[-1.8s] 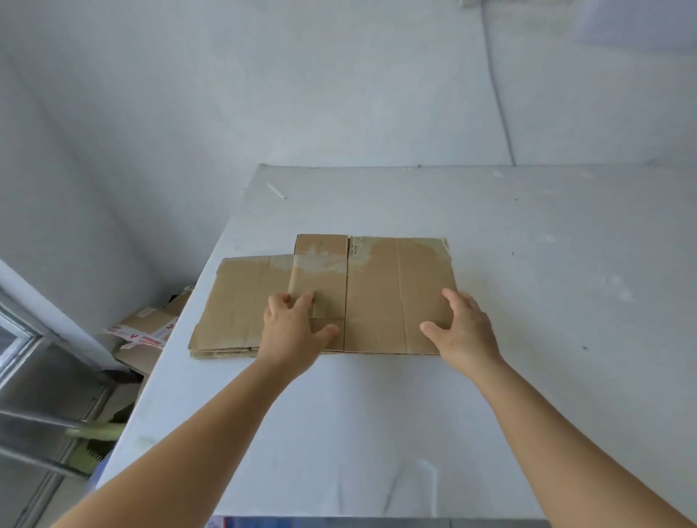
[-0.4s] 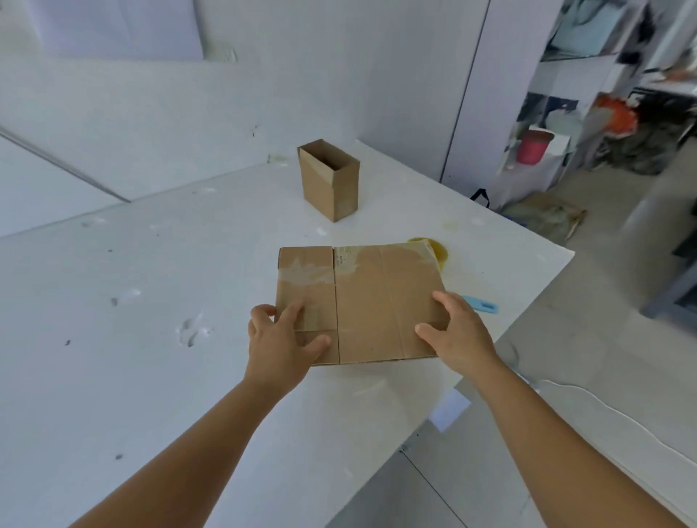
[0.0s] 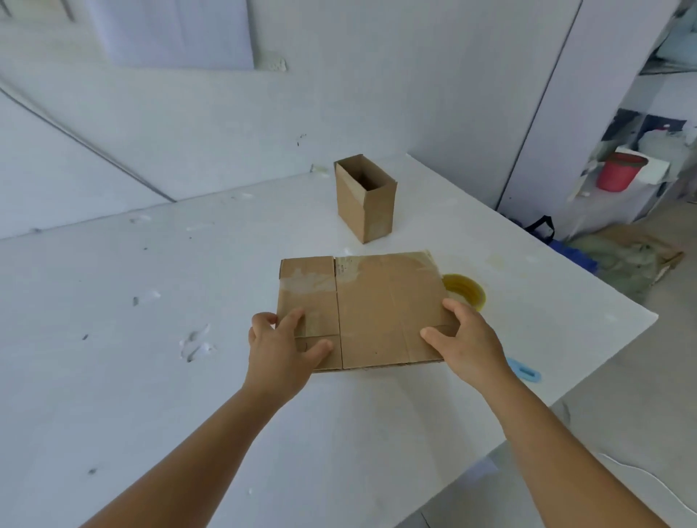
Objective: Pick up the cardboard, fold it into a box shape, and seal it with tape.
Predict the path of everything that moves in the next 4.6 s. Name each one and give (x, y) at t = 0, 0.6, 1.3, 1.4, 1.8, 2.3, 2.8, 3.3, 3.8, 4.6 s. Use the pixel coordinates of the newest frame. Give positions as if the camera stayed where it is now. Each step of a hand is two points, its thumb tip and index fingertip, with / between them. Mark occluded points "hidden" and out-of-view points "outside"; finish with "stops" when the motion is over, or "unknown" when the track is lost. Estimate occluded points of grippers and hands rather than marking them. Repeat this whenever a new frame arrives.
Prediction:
brown cardboard box: (365, 310) (372, 274) (403, 268) (402, 270) (395, 304) (383, 303) (377, 307) (385, 308) stops
left hand: (328, 337)/(299, 304) (347, 274)/(348, 295) (358, 258)/(342, 241) (352, 258)/(339, 250) (334, 279)/(328, 279) (319, 259)/(343, 275) (320, 280)/(292, 270) (331, 274)/(347, 290) (409, 270)/(396, 245) (407, 270)/(392, 246)
right hand: (424, 325)/(444, 295) (415, 258)/(409, 246) (442, 224)/(449, 226) (441, 229)/(445, 226) (422, 234)/(428, 225) (413, 226)/(392, 225) (418, 217)/(389, 223) (414, 229)/(409, 255) (410, 241)/(415, 263) (452, 310)/(423, 276)

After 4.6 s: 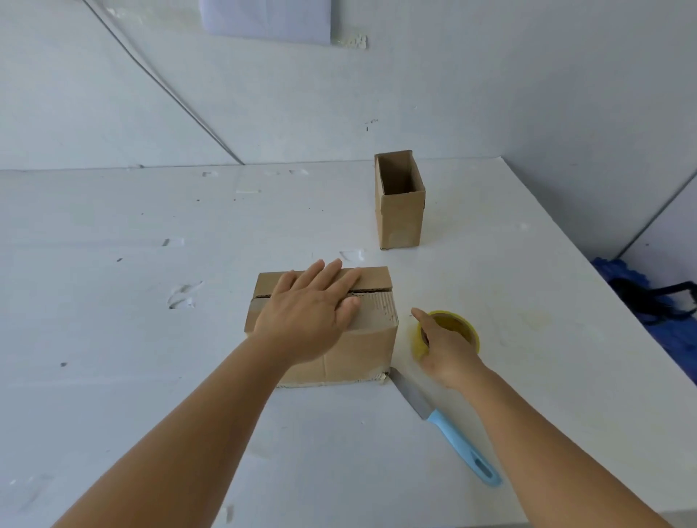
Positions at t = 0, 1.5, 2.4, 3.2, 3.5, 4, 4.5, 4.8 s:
brown cardboard box: (327, 329) (303, 336) stops
yellow tape roll: (446, 337) (333, 246) (317, 258) (295, 263) (287, 264) (270, 272) (250, 287) (249, 291)
left hand: (353, 292)/(358, 260) (300, 243)/(307, 240) (227, 277)/(224, 282) (214, 290)/(207, 296) (205, 287)/(208, 287) (186, 301)/(197, 288) (160, 319)/(158, 324) (188, 330)/(194, 334)
right hand: (431, 357)/(415, 305) (336, 271)/(314, 225) (328, 251)/(333, 235) (300, 273)/(312, 255) (295, 295)/(299, 269) (282, 286)/(291, 259) (261, 295)/(271, 266) (256, 301)/(267, 271)

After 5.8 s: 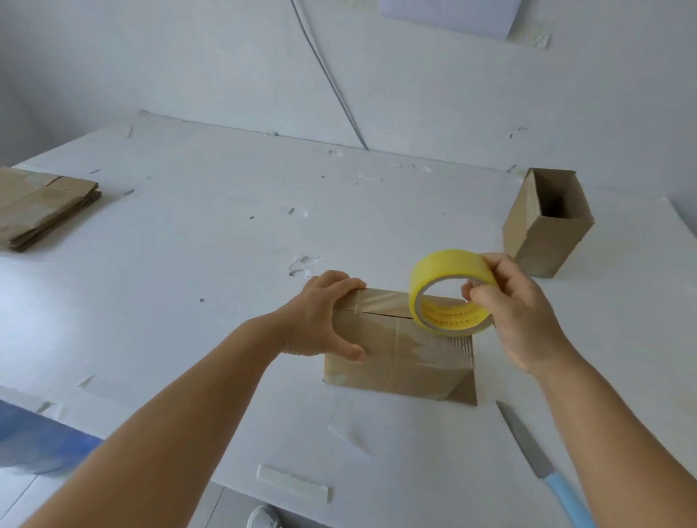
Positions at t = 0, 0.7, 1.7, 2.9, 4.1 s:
brown cardboard box: (399, 346) (414, 343) (411, 338) (431, 347) (425, 357)
yellow tape roll: (452, 293) (519, 330) (518, 328) (557, 370) (518, 351)
knife with blue handle: (548, 474) (548, 474) (548, 474) (548, 474) (567, 427)
left hand: (364, 356)/(367, 285) (369, 357)/(376, 286) (490, 373)/(463, 281) (482, 337)/(536, 331) (487, 329)/(534, 309)
right hand: (466, 291)/(460, 272) (495, 286)/(504, 299) (509, 281)/(509, 305) (531, 317)/(558, 358) (536, 397)/(534, 396)

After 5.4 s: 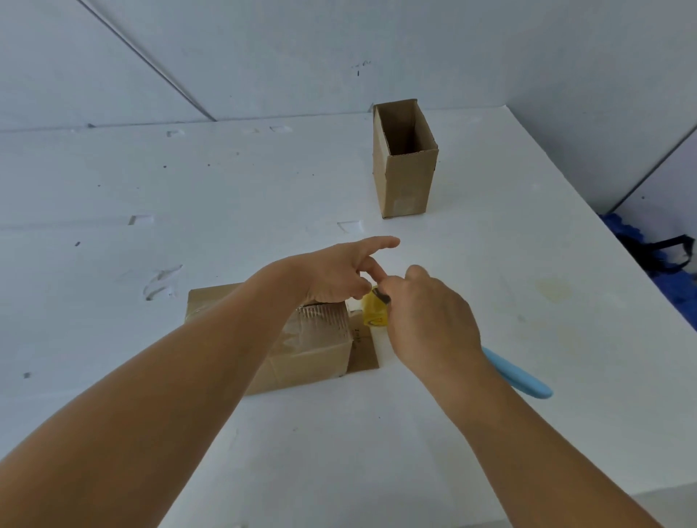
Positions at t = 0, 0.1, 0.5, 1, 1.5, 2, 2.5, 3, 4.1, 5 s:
brown cardboard box: (300, 343) (300, 344) (301, 349) (300, 351) (301, 347) (305, 346) (293, 346) (291, 347) (260, 343) (246, 362)
yellow tape roll: (377, 307) (376, 308) (392, 311) (390, 310) (409, 303) (482, 302) (511, 304) (504, 310) stops
knife with blue handle: (485, 354) (486, 346) (491, 399) (503, 401) stops
left hand: (363, 291)/(399, 241) (364, 290)/(399, 237) (367, 291)/(399, 240) (367, 289)/(398, 243) (369, 288)/(397, 241) (371, 289)/(403, 242) (361, 290)/(406, 249) (362, 293)/(407, 241) (285, 299)/(293, 265) (202, 343)/(179, 313)
right hand: (386, 294)/(378, 274) (390, 295)/(381, 279) (409, 358)/(404, 354) (375, 332)/(413, 283) (396, 290)/(400, 294) (490, 277)/(481, 283) (472, 296)/(467, 306) (376, 285)/(371, 306) (343, 312)/(344, 329) (324, 309)/(329, 282)

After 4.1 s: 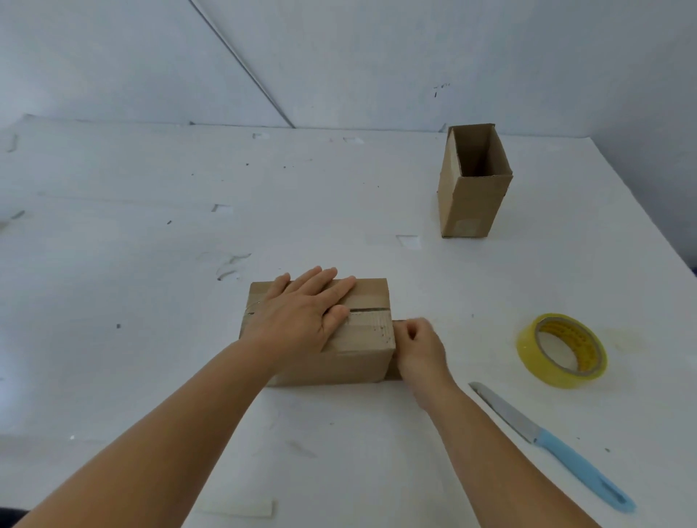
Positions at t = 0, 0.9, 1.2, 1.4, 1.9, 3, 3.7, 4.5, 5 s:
brown cardboard box: (323, 332) (326, 329) (324, 329) (325, 317) (371, 256) (415, 193) (422, 186) stops
left hand: (345, 297)/(356, 268) (269, 324)/(252, 294) (271, 324)/(280, 324) (266, 312)/(276, 328) (330, 252)/(325, 248) (377, 219)/(381, 231) (393, 219)/(393, 199) (187, 312)/(171, 279) outside
right hand: (395, 320)/(393, 337) (380, 313)/(386, 289) (382, 319)/(368, 317) (398, 304)/(373, 311) (441, 264)/(422, 265) (429, 235)/(440, 203) (419, 237)/(442, 210) (215, 320)/(225, 266) outside

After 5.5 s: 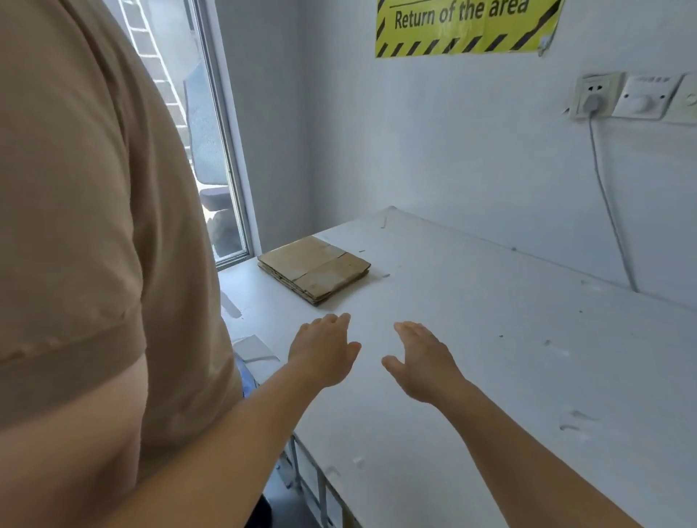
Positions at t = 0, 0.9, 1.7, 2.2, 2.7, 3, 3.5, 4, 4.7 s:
brown cardboard box: (314, 267) (314, 267) (323, 271) (359, 288) (431, 325) (513, 380) outside outside outside
left hand: (358, 336)/(348, 308) (328, 290)/(314, 274) (328, 279)/(322, 287) (328, 283)/(321, 283) (399, 317)/(381, 305) (476, 377)/(453, 346) outside/(618, 465) outside outside
right hand: (384, 349)/(398, 316) (334, 288)/(341, 275) (343, 279)/(360, 271) (395, 298)/(403, 280) (496, 352)/(501, 331) (624, 445)/(620, 411) outside outside unknown

